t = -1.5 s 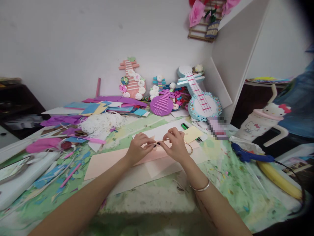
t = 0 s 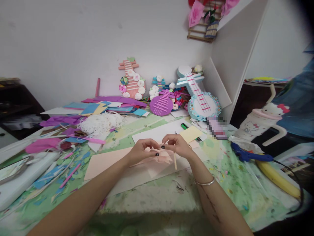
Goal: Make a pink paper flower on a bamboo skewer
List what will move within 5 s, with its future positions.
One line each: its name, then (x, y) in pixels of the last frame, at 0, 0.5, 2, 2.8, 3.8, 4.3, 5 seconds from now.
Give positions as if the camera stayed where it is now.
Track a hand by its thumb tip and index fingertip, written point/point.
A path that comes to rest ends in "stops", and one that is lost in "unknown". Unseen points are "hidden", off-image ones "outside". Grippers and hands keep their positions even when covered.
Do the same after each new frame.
bamboo skewer: (175, 158) (177, 157) (170, 158) (170, 163) (170, 165) (172, 164) (165, 142)
pink paper flower: (163, 155) (164, 155) (156, 146) (157, 142) (157, 150) stops
left hand: (159, 153)/(159, 150) (158, 154)/(159, 154) (158, 149)/(155, 144) (155, 146)/(156, 152) (157, 149)/(155, 150) (158, 151)/(156, 148) (157, 147)/(158, 144)
right hand: (162, 147)/(163, 146) (161, 145)/(163, 145) (157, 146)/(158, 144) (161, 148)/(161, 149) (160, 153)/(159, 147) (160, 154)/(159, 145) (161, 140)/(163, 145)

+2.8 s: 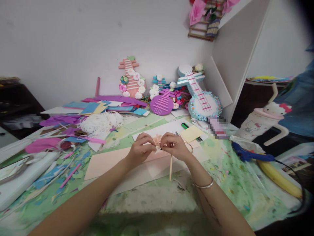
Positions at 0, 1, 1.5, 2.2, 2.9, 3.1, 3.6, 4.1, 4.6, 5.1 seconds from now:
bamboo skewer: (171, 163) (171, 165) (173, 164) (165, 142) stops
pink paper flower: (158, 142) (158, 150) (159, 151) (157, 150) stops
left hand: (155, 146)/(157, 151) (158, 149)/(156, 149) (159, 151)/(157, 148) (158, 147)/(158, 144) (157, 146)/(158, 143) (156, 144)/(157, 143) (155, 144)/(155, 144) stops
right hand: (161, 148)/(162, 149) (161, 153)/(160, 147) (161, 154)/(159, 145) (162, 139)/(164, 145) (160, 140)/(163, 145) (160, 140)/(164, 146) (160, 141)/(162, 144) (162, 141)/(162, 143) (160, 142)/(162, 144) (160, 144)/(163, 144)

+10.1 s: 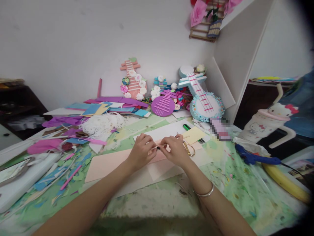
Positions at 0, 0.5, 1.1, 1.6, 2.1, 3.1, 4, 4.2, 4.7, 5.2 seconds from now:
right hand: (160, 145)/(163, 147) (160, 145)/(160, 144) (161, 145)/(156, 147) (160, 146)/(159, 147) (161, 146)/(157, 147) (161, 145)/(158, 146) (160, 145)/(156, 146) stops

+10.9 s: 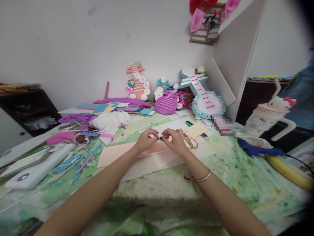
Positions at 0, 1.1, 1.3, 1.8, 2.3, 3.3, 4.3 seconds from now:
bamboo skewer: (167, 137) (166, 138) (166, 137) (169, 136) (169, 131) (167, 131) (169, 138)
left hand: (158, 138)/(157, 139) (160, 140)/(159, 140) (159, 140)/(158, 140) (157, 139)/(157, 140) (156, 136)/(156, 137) (162, 142)/(161, 136) (163, 145)/(158, 139)
right hand: (163, 138)/(163, 136) (165, 138)/(164, 139) (167, 137)/(166, 138) (173, 135)/(172, 136) (168, 137)/(168, 136) (165, 137)/(163, 135) (163, 138)/(163, 138)

